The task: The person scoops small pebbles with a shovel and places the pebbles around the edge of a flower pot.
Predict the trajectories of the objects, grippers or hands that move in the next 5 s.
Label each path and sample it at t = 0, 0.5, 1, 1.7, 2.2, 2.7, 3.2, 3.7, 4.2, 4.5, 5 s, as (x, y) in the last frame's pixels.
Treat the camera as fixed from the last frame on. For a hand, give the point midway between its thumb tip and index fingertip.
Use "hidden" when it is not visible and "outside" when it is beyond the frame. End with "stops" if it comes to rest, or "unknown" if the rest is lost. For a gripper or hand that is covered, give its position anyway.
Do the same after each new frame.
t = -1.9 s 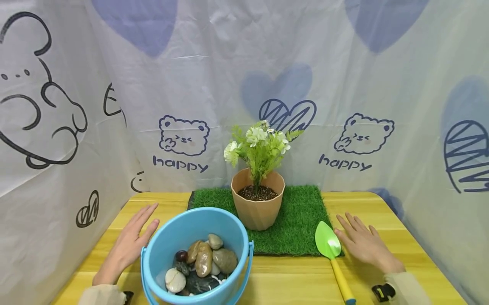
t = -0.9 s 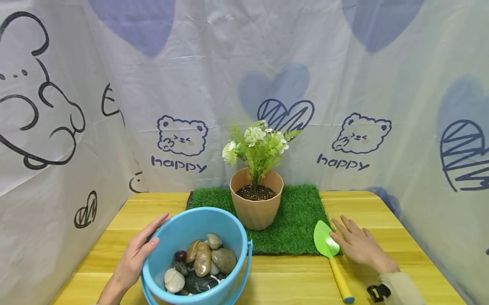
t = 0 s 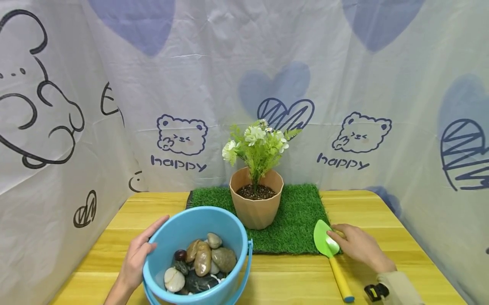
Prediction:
blue plastic bucket of pebbles: (196, 258) (210, 255) (224, 254) (243, 254) (249, 253) (257, 253) stops
green toy shovel with yellow handle: (332, 258) (332, 258) (332, 258) (332, 258) (332, 258) (332, 258) (333, 257) (336, 239) (327, 211) (321, 209) (304, 213)
left hand: (164, 224) (177, 220) (188, 219) (205, 216) (211, 217) (216, 217) (221, 216) stops
right hand: (323, 225) (322, 224) (319, 232) (328, 237) (325, 242) (330, 256) (330, 265) (334, 248) (326, 219) (319, 215) (304, 216)

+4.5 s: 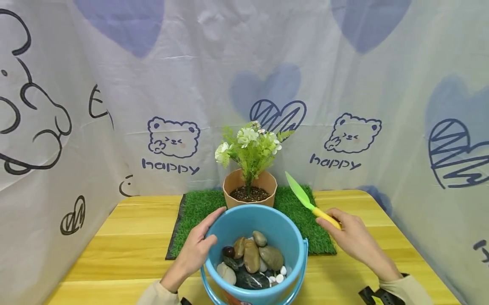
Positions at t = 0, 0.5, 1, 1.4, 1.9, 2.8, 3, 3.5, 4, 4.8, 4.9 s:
green toy shovel with yellow handle: (314, 209) (298, 214) (291, 221) (286, 227) (287, 230) (285, 244) (286, 244) (284, 243) (280, 238) (271, 228) (271, 228)
small grey-beige pebble: (260, 238) (260, 238) (260, 238) (260, 238) (260, 238) (260, 238) (260, 238) (259, 237) (254, 235) (239, 228) (238, 227)
right hand: (312, 216) (298, 218) (292, 223) (287, 229) (288, 231) (287, 242) (288, 242) (288, 240) (286, 236) (278, 229) (278, 228)

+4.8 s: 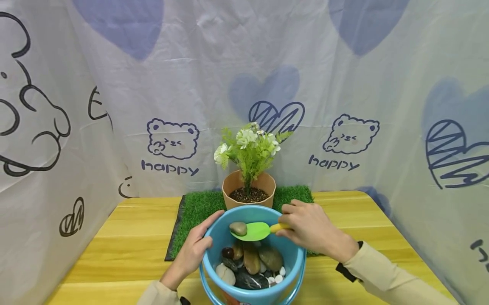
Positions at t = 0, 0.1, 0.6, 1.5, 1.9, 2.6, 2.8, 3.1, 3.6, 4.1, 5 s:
green toy shovel with yellow handle: (270, 229) (270, 228) (269, 228) (268, 228) (268, 228) (273, 228) (275, 227) (278, 223) (279, 206) (278, 194) (268, 194)
small grey-beige pebble: (238, 229) (237, 227) (235, 228) (234, 228) (234, 227) (237, 228) (238, 225) (242, 221) (243, 203) (245, 189) (240, 191)
right hand: (277, 230) (277, 228) (274, 227) (273, 227) (273, 225) (277, 225) (280, 224) (283, 220) (284, 205) (281, 195) (270, 193)

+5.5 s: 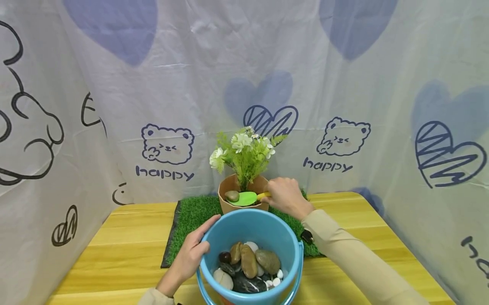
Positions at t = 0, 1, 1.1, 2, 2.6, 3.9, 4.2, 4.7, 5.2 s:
green toy shovel with yellow handle: (258, 197) (255, 196) (255, 196) (258, 199) (255, 204) (262, 211) (264, 213) (265, 217) (265, 224)
right hand: (262, 198) (260, 197) (260, 197) (262, 200) (260, 206) (266, 212) (266, 213) (267, 215) (269, 223)

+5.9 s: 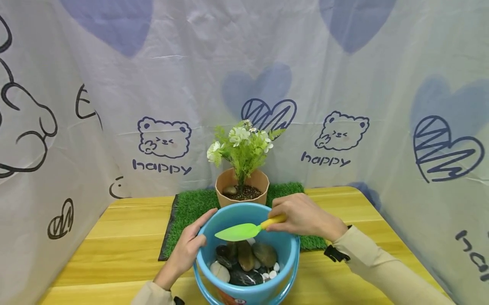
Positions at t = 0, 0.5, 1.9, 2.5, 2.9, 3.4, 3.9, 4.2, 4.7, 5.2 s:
green toy shovel with yellow handle: (261, 226) (264, 236) (257, 232) (256, 231) (256, 228) stops
small dark red pebble: (222, 250) (222, 250) (225, 242) (224, 243) (221, 239) (220, 237) stops

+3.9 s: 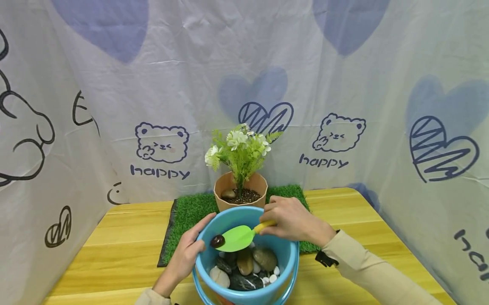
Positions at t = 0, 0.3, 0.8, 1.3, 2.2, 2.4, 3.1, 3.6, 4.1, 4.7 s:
green toy shovel with yellow handle: (254, 230) (254, 231) (254, 231) (254, 231) (258, 230) (258, 228) (263, 220) (264, 206) (267, 197) (263, 195)
small dark red pebble: (218, 241) (218, 242) (217, 242) (216, 240) (220, 237) (220, 236) (223, 224) (228, 207) (235, 196) (235, 194)
right hand: (258, 227) (257, 227) (257, 227) (257, 226) (262, 225) (262, 223) (267, 217) (267, 206) (269, 196) (265, 194)

